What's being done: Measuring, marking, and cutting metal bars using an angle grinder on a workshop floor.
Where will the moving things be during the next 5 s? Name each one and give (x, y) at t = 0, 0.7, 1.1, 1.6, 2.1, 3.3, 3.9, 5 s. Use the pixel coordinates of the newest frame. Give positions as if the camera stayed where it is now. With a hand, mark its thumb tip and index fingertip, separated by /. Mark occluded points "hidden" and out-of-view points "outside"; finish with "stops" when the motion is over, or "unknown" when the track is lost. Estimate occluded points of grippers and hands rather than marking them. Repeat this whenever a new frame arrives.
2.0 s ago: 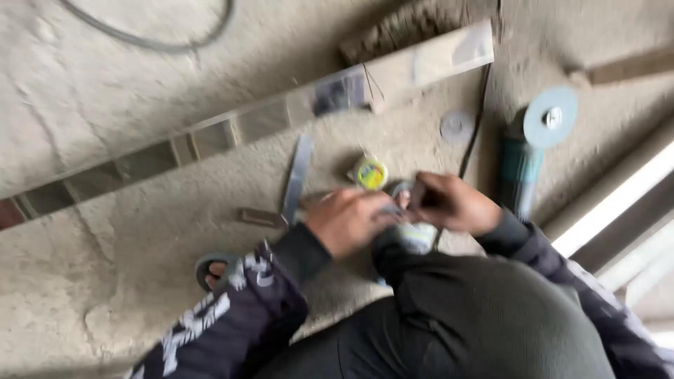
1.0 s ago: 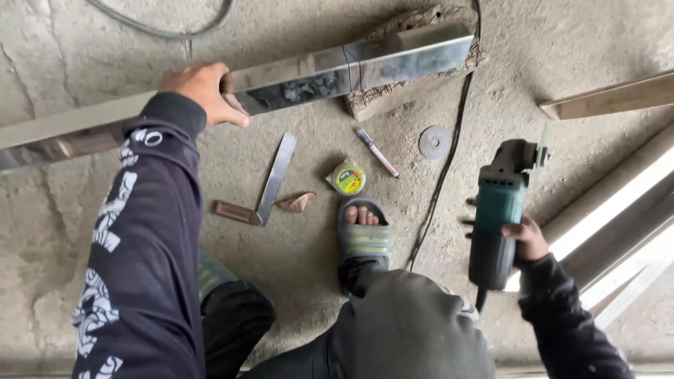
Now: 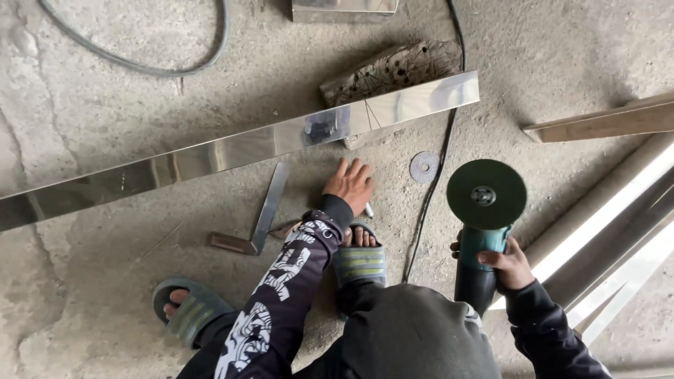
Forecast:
shiny square steel tube: (247, 146) (247, 146) (247, 146) (253, 145) (252, 142) (237, 141) (240, 151) (228, 145)
teal angle grinder: (482, 237) (483, 228) (481, 223) (476, 199) (451, 185) (443, 180) stops
white marker pen: (368, 207) (316, 199) (169, 219) stops
left hand: (367, 190)/(363, 186) (307, 202)/(319, 191) (261, 204)/(268, 172) (270, 164)/(265, 136) (277, 169)/(269, 136) (279, 168)/(269, 133) (272, 174)/(267, 134) (276, 162)/(264, 114)
right hand: (462, 258)/(460, 232) (518, 241)/(460, 220) (517, 229)/(455, 215) (510, 211)/(469, 198) (462, 199)/(462, 178) (452, 192)/(455, 178) (465, 207)/(455, 182) (458, 191)/(457, 176)

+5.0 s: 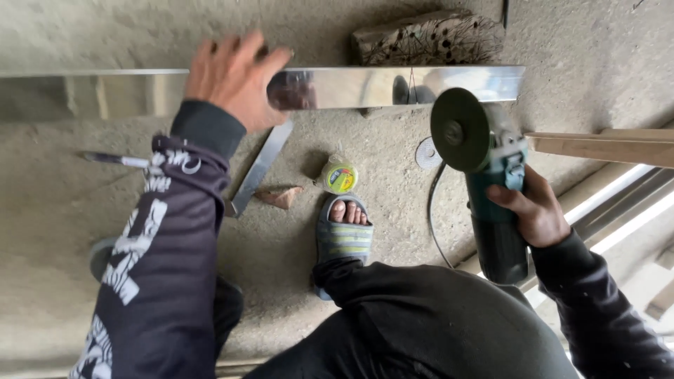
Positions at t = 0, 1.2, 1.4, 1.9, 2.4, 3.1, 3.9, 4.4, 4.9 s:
shiny square steel tube: (282, 89) (314, 92) (313, 93) (311, 93) (350, 82) stops
teal angle grinder: (490, 184) (469, 192) (469, 192) (471, 189) (490, 197) (485, 193) (485, 189) (489, 187) (492, 182)
left hand: (286, 117)/(282, 52) (296, 116)/(291, 69) (298, 116)/(292, 69) (298, 117)/(294, 67) (337, 105)/(342, 53) (326, 111)/(338, 56) (325, 105)/(339, 59) (326, 102)/(341, 59) (330, 99)/(341, 61)
right hand: (490, 193)/(484, 175) (464, 196)/(465, 185) (465, 195)/(465, 184) (466, 191)/(466, 178) (488, 202)/(486, 187) (478, 196)/(480, 186) (479, 193)/(482, 185) (482, 190)/(485, 181) (484, 187)/(488, 179)

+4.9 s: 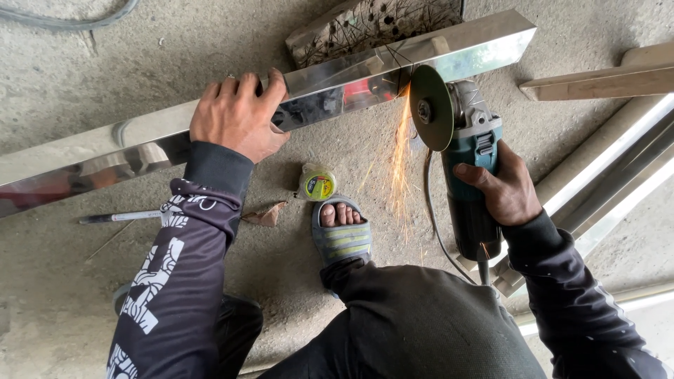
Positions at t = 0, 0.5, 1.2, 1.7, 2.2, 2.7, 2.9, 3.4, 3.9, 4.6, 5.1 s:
teal angle grinder: (470, 161) (472, 157) (476, 147) (475, 147) (471, 159) (469, 162) (473, 152) (470, 152) (475, 143) (470, 146) (499, 146)
left hand: (278, 115)/(272, 77) (273, 118)/(273, 77) (279, 120)/(273, 78) (282, 121)/(273, 77) (287, 126)/(274, 75) (288, 128)/(274, 74) (287, 125)/(274, 75) (291, 126)/(275, 74) (290, 122)/(275, 73) (289, 125)/(274, 74) (266, 121)/(275, 71)
right hand: (460, 170)/(467, 157) (463, 165)/(467, 148) (466, 158)/(468, 139) (466, 159)/(468, 142) (461, 169)/(465, 152) (460, 172)/(462, 152) (463, 163)/(464, 140) (462, 164)/(466, 150) (467, 155)/(469, 140) (463, 158)/(465, 143) (504, 172)/(490, 142)

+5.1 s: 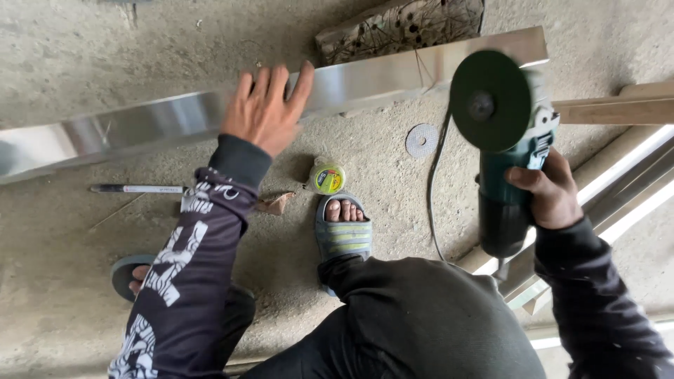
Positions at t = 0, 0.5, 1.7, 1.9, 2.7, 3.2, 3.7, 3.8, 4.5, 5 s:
shiny square steel tube: (312, 93) (295, 102) stops
teal angle grinder: (508, 153) (508, 155) (508, 139) (508, 139) (502, 124) (507, 138) (501, 116) (501, 115) (506, 125) (508, 145)
left hand: (288, 111)/(304, 62) (288, 125)/(283, 78) (290, 120)/(285, 74) (290, 120)/(286, 74) (290, 116)/(286, 75) (287, 117)/(285, 73) (290, 118)/(286, 74) (290, 120)/(285, 74) (290, 115)/(286, 75) (296, 120)/(286, 74)
right hand: (511, 176)/(499, 150) (501, 164)/(502, 149) (501, 146)/(504, 136) (498, 146)/(499, 129) (495, 130)/(492, 119) (498, 142)/(489, 128) (492, 119)/(490, 113) (491, 117)/(490, 111) (497, 130)/(495, 124) (498, 150)/(497, 134)

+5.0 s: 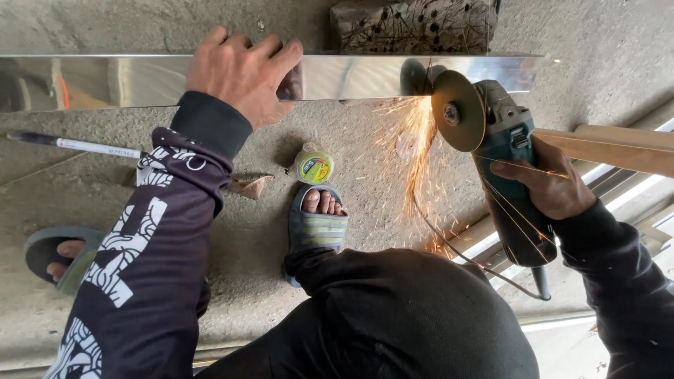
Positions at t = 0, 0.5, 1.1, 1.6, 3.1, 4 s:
teal angle grinder: (503, 165) (507, 132) (506, 151) (508, 137) (505, 139) (522, 145)
left hand: (294, 97)/(293, 42) (291, 95)/(293, 43) (291, 88)/(292, 42) (291, 98)/(292, 39) (276, 81)/(288, 44) (283, 110)/(290, 48)
right hand: (494, 169)/(493, 152) (502, 132)/(495, 126) (497, 152)/(496, 137) (501, 139)/(497, 135) (505, 146)/(499, 144) (530, 175)/(512, 140)

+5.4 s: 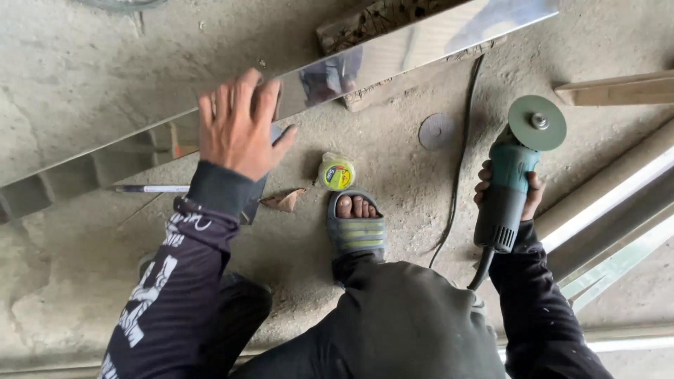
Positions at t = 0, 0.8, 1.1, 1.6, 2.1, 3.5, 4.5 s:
shiny square steel tube: (290, 93) (256, 110) (255, 109) (255, 109) (255, 109) (323, 99) (300, 88)
white marker pen: (153, 188) (153, 188) (153, 188) (153, 188) hidden (422, 148) (457, 143)
steel bevel square with brown handle: (256, 192) (256, 192) (255, 192) (263, 152) (279, 73) (318, 87) (313, 55)
yellow tape measure: (337, 174) (337, 174) (337, 174) (337, 174) (337, 174) (416, 180) (416, 172)
left hand: (293, 126)/(268, 80) (186, 162)/(166, 138) (209, 214)/(223, 192) (111, 323)/(124, 286) (266, 32)/(234, 8) (319, 107)/(311, 55) (299, 64)/outside
right hand: (530, 175)/(487, 163) (471, 211)/(505, 207) (468, 219)/(515, 210) (239, 196)/(232, 190) (266, 190)/(264, 181) (423, 166)/(419, 171) (460, 168)/(463, 159)

